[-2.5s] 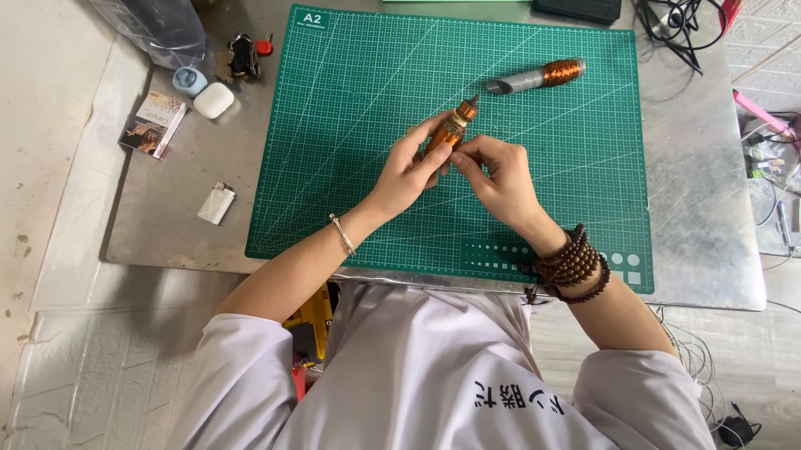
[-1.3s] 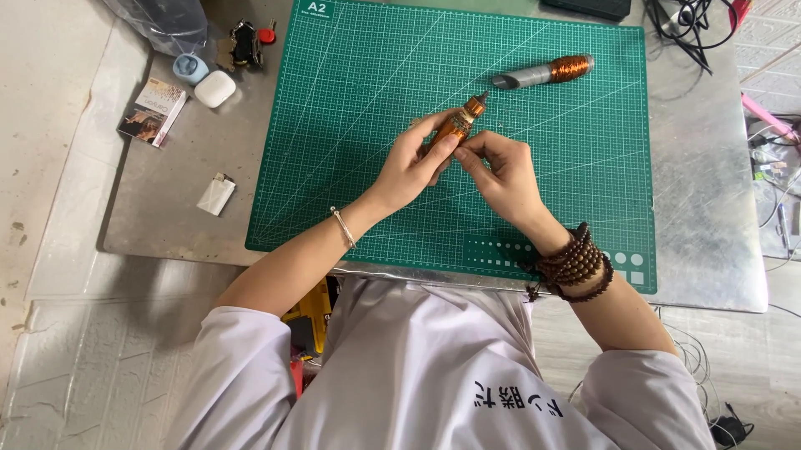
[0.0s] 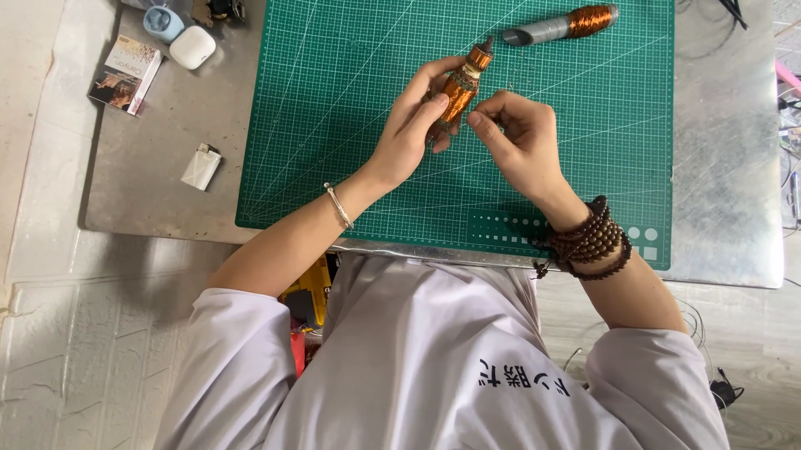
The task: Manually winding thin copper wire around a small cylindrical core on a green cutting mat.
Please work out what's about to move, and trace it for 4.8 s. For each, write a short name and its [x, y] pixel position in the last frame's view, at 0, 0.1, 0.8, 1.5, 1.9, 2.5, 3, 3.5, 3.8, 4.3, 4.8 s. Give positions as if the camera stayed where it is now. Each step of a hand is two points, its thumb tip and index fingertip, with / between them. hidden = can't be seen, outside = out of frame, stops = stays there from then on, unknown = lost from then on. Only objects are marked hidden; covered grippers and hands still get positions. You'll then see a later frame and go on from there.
left hand: [449, 96]/[466, 66] [449, 96]/[466, 64] [450, 100]/[472, 67] [453, 101]/[472, 70] [455, 104]/[472, 72] [460, 112]/[475, 73] [459, 108]/[474, 72] [450, 96]/[465, 63] [445, 98]/[468, 64] stops

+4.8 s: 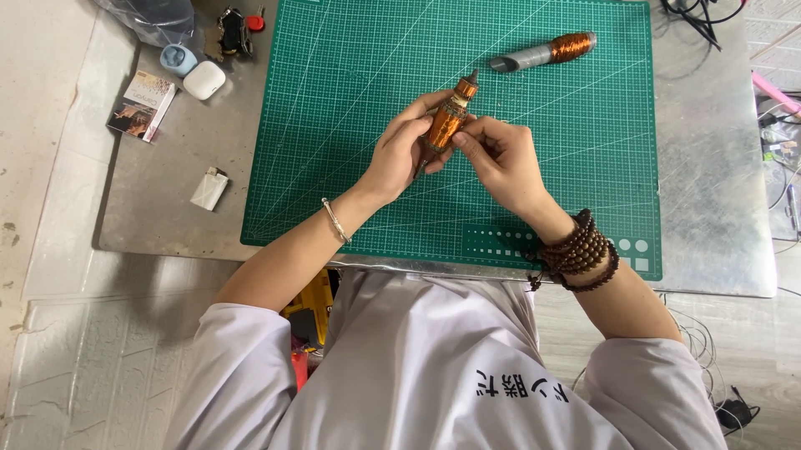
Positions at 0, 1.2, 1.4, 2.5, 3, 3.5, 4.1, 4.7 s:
copper-wound motor armature: [447, 124] [438, 110] [437, 109] [443, 112] [444, 118] stops
left hand: [430, 118]/[458, 91] [432, 109]/[441, 82] [428, 110]/[440, 78] [432, 108]/[451, 83] [433, 118]/[454, 86] [436, 119]/[455, 90] [436, 118]/[453, 94] [450, 122]/[458, 91]
right hand: [457, 136]/[453, 149] [470, 128]/[473, 137] [472, 127]/[476, 140] [463, 130]/[466, 143] [459, 133]/[461, 143] [461, 132]/[462, 143] [459, 133]/[463, 146] [460, 133]/[456, 145]

